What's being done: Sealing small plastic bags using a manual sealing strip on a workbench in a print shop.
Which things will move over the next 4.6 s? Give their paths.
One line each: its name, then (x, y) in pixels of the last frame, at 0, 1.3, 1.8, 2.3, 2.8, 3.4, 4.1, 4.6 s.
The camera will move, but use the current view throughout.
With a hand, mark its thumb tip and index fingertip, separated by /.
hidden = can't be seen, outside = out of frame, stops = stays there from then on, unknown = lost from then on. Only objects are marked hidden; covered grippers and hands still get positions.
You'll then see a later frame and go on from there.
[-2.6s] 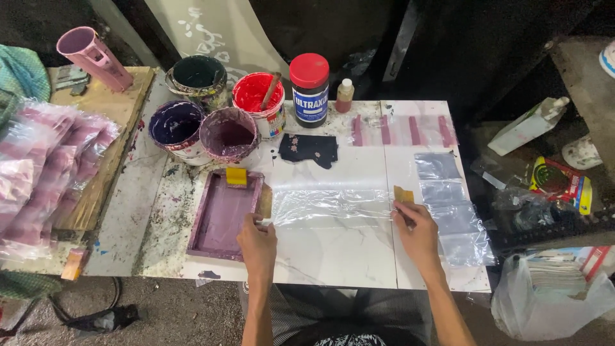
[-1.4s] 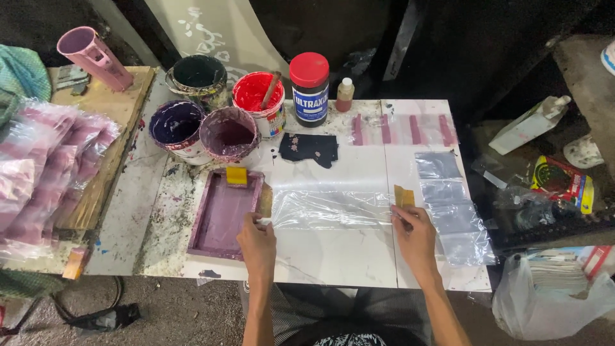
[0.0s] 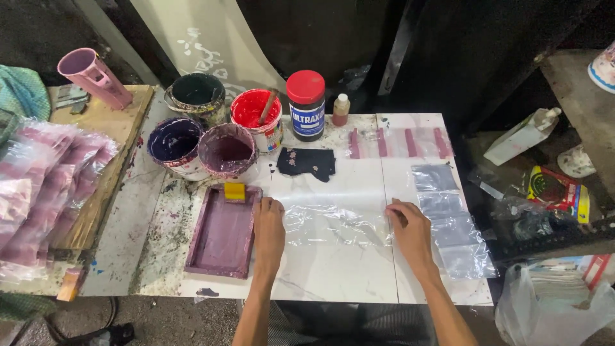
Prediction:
left hand: (278, 210)/(282, 212) (273, 213)/(274, 200) (272, 213)/(274, 201) (268, 215)/(272, 200) (299, 227)/(300, 213) (268, 253)/(274, 214) (294, 233)/(299, 204) (297, 236)/(308, 201)
right hand: (388, 212)/(386, 209) (389, 211)/(387, 204) (389, 211)/(388, 203) (388, 211)/(388, 204) (360, 220)/(356, 208) (362, 233)/(368, 208) (354, 233)/(360, 208) (367, 226)/(376, 203)

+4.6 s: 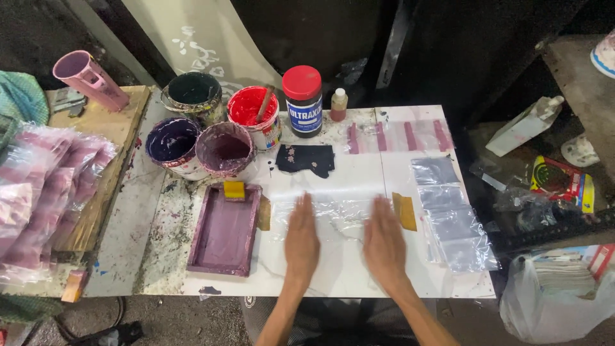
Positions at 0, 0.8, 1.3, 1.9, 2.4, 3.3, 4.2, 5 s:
left hand: (298, 232)/(307, 197) (366, 259)/(374, 235) (396, 267)/(398, 241) (379, 238)/(381, 217) (391, 252)/(390, 224) (397, 245)/(396, 219) (301, 221)/(297, 200) (270, 220)/(268, 193)
right hand: (367, 222)/(376, 199) (378, 219)/(385, 194) (422, 218)/(416, 199) (405, 233)/(405, 227) (420, 223)/(415, 211) (414, 224)/(407, 210) (368, 224)/(369, 202) (319, 222)/(317, 202)

